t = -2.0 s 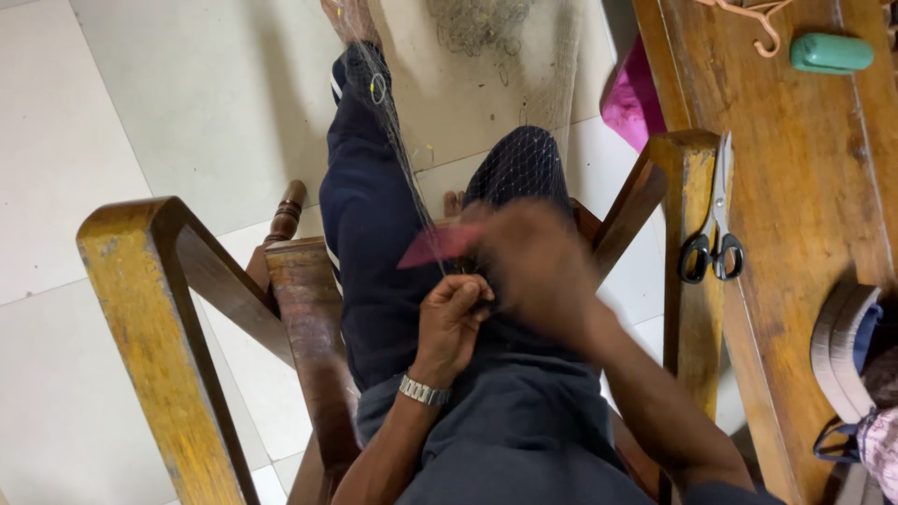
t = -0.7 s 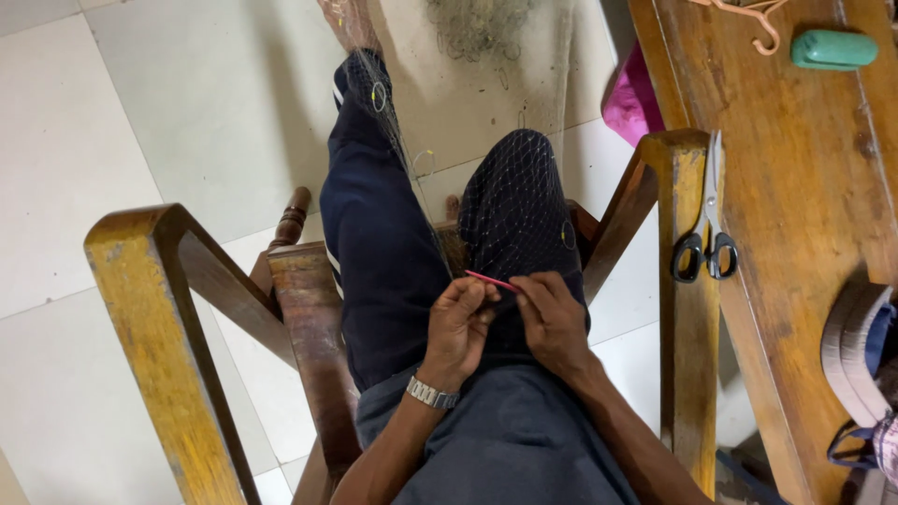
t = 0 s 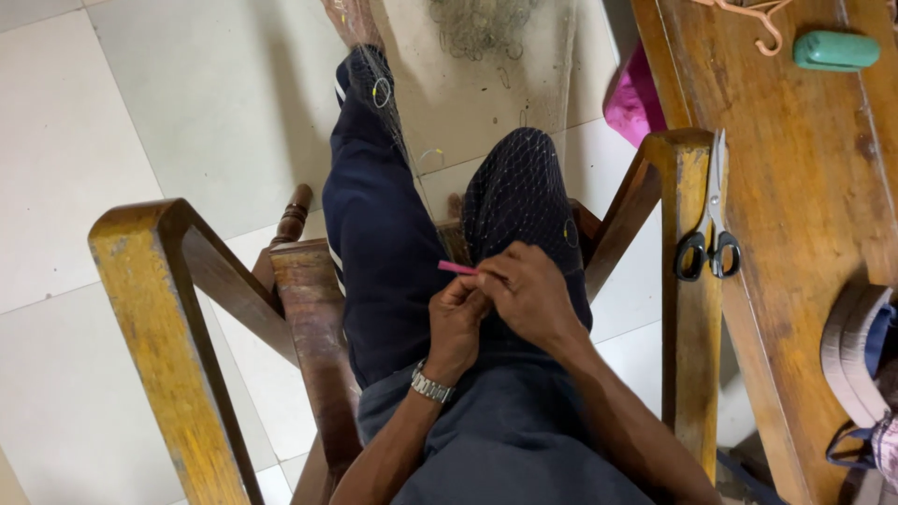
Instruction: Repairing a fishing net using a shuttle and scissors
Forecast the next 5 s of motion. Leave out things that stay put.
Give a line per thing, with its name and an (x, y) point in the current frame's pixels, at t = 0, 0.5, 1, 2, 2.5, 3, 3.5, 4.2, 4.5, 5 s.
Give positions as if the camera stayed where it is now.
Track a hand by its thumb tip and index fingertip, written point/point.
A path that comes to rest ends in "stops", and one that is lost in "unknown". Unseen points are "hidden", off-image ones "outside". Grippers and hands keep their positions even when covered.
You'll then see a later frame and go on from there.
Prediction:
pink netting shuttle: (469, 271) (464, 287) (534, 262) (550, 330) (503, 459) (508, 474) outside (683, 369) (604, 122) (591, 120)
left hand: (492, 288)/(492, 286) (491, 286)/(488, 288) (494, 288)/(492, 287) (486, 284)/(487, 284) (482, 284)/(485, 293) (486, 263)/(499, 268) (481, 267)/(481, 272) (465, 276)/(474, 278) (485, 307)/(476, 269) (487, 309)/(472, 269)
right hand: (479, 270)/(477, 266) (500, 266)/(484, 269) (527, 264)/(511, 269) (514, 319)/(501, 308) (504, 424)/(484, 427) (509, 446)/(485, 445) (465, 500)/(457, 495) (646, 362)/(618, 343) (580, 142)/(557, 136) (584, 141)/(560, 137)

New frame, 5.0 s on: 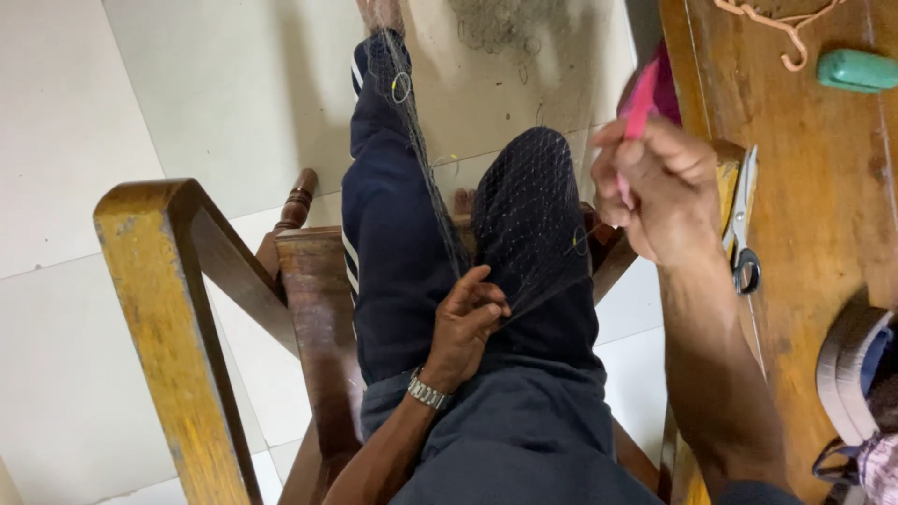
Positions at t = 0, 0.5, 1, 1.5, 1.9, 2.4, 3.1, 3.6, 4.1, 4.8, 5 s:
pink netting shuttle: (636, 123) (556, 214) (474, 260) (487, 280) (520, 247) (510, 269) (590, 230) (588, 266) (551, 333) (739, 236) (678, 195)
fine mesh fishing net: (514, 231) (509, 229) (507, 209) (508, 220) (508, 219) (509, 223) (512, 222) (519, 220) stops
left hand: (499, 309)/(486, 267) (485, 290)/(475, 264) (479, 293)/(477, 266) (483, 301)/(483, 265) (486, 298)/(480, 262) (486, 300)/(480, 262) (493, 294)/(484, 266) (489, 289)/(482, 279) (488, 277)/(478, 270) (494, 282)/(483, 275) (493, 282)/(483, 276)
right hand: (626, 145)/(599, 139) (540, 221)/(524, 214) (488, 260)/(489, 270) (491, 301)/(496, 308) (513, 272)/(506, 278) (507, 291)/(498, 291) (591, 247)/(579, 228) (584, 276)/(575, 273) (558, 327)/(562, 331) (732, 239)/(740, 232) (663, 204)/(663, 196)

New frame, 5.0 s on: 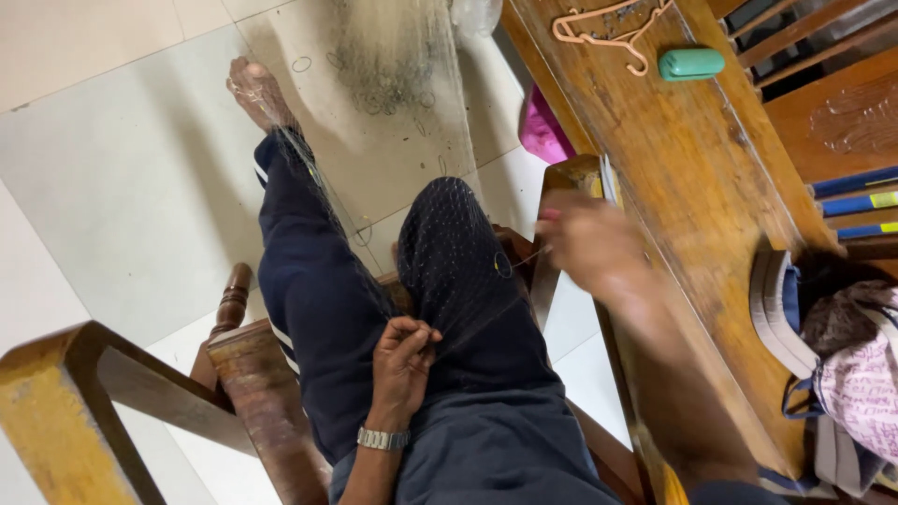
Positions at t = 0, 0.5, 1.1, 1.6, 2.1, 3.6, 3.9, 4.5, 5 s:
pink netting shuttle: (553, 215) (510, 246) hidden hidden hidden hidden hidden hidden hidden
black-handled scissors: (609, 189) (609, 189) (615, 231) (632, 255) (492, 353) (474, 356) (491, 329) (459, 377) (450, 367)
left hand: (425, 332)/(415, 328) (426, 335)/(414, 330) (426, 331)/(414, 326) (418, 328)/(405, 326) (407, 322)/(396, 321) stops
right hand: (542, 226)/(543, 218) (514, 259)/(511, 248) (619, 278)/(633, 249) (637, 292)/(634, 257) (521, 380)/(483, 367) (477, 395)/(461, 370) (515, 361)/(495, 328) (485, 391)/(455, 409) (470, 380)/(445, 395)

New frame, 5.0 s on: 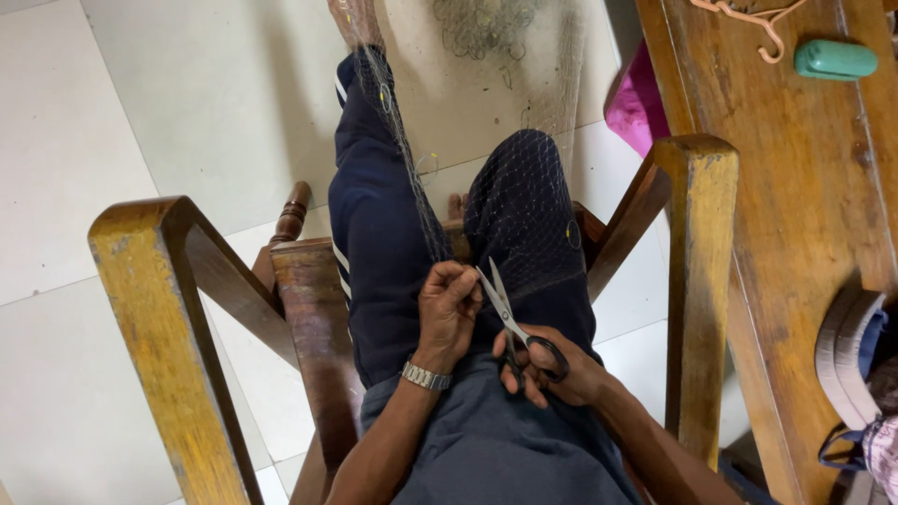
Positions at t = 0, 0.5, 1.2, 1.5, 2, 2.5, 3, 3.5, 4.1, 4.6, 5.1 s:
black-handled scissors: (511, 327) (498, 319) (568, 248) (501, 240) (517, 231) (518, 240) (507, 238) (518, 228) (525, 225) (518, 221) (505, 225)
fine mesh fishing net: (505, 224) (504, 224) (498, 229) (494, 221) (494, 218) (492, 217) (482, 215) (483, 213) (488, 212) (478, 213) (477, 211)
left hand: (473, 275)/(460, 273) (475, 276)/(462, 272) (474, 292)/(471, 259) (473, 289)/(470, 260) (480, 286)/(475, 263) (484, 287)/(475, 263) (486, 286)/(477, 262) (480, 285)/(465, 264) (476, 285)/(454, 250) (472, 277)/(468, 259) (477, 274)/(482, 264)
right hand: (533, 344)/(496, 353) (488, 347)/(482, 338) (529, 294)/(539, 251) (487, 281)/(475, 238) (497, 279)/(493, 244) (499, 283)/(494, 239) (485, 278)/(485, 242) (489, 269)/(494, 235) (495, 266)/(499, 234) (490, 266)/(494, 235) (489, 270)/(484, 237)

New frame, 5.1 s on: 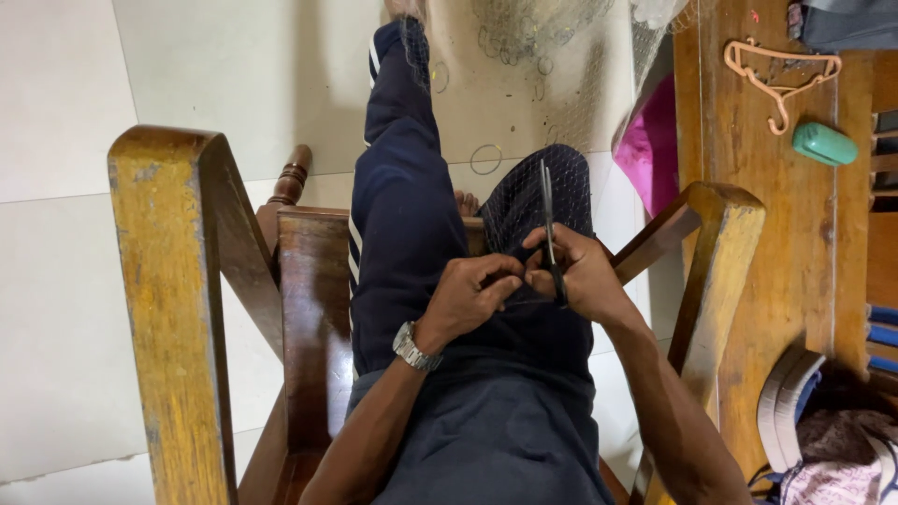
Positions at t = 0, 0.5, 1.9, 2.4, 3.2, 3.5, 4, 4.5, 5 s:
black-handled scissors: (550, 236) (537, 230) (559, 189) (566, 186) (552, 302) (549, 293) (557, 294) (539, 327) (529, 319)
fine mesh fishing net: (526, 216) (533, 206) (531, 182) (527, 192) (533, 206) stops
left hand: (516, 278)/(523, 270) (508, 271)/(513, 272) (525, 239)/(529, 230) (522, 229)/(520, 216) (516, 244)/(509, 227) (521, 250)/(511, 226) (523, 251)/(511, 222) (505, 245)/(489, 235) (506, 244)/(491, 235)
right hand: (525, 277)/(525, 244) (518, 268)/(513, 239) (533, 236)/(533, 203) (540, 230)/(538, 198) (532, 350)/(548, 305) (528, 340)/(549, 300) (539, 329)/(559, 302) (559, 364)/(508, 360) (539, 353)/(499, 351)

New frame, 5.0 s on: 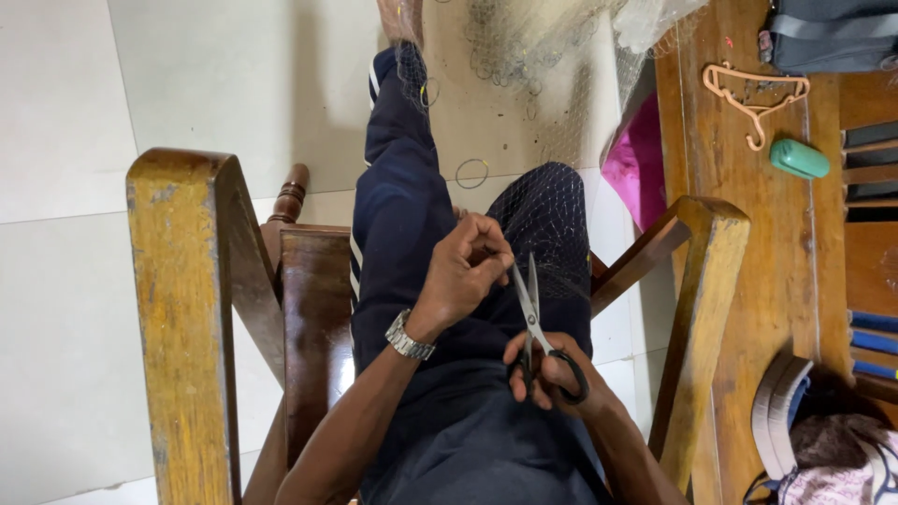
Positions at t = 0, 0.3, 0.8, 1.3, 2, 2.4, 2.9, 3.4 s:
black-handled scissors: (535, 328) (531, 312) (535, 309) (543, 295) (581, 307) (584, 301) (572, 294) (599, 286)
fine mesh fishing net: (540, 217) (541, 217) (534, 215) (548, 214) (529, 230) (520, 235) (510, 229) (513, 230)
left hand: (510, 256)/(496, 248) (509, 259)/(506, 248) (488, 250)/(481, 246) (513, 256)/(518, 253) (486, 258)/(486, 257) (464, 274)/(467, 273) (491, 292)/(478, 274) (495, 287)/(481, 272)
right hand: (547, 361)/(505, 361) (538, 343)/(501, 339) (509, 342)/(505, 313) (509, 326)/(519, 283) (540, 349)/(542, 302) (560, 348)/(544, 298) (553, 334)/(535, 300) (555, 322)/(560, 289)

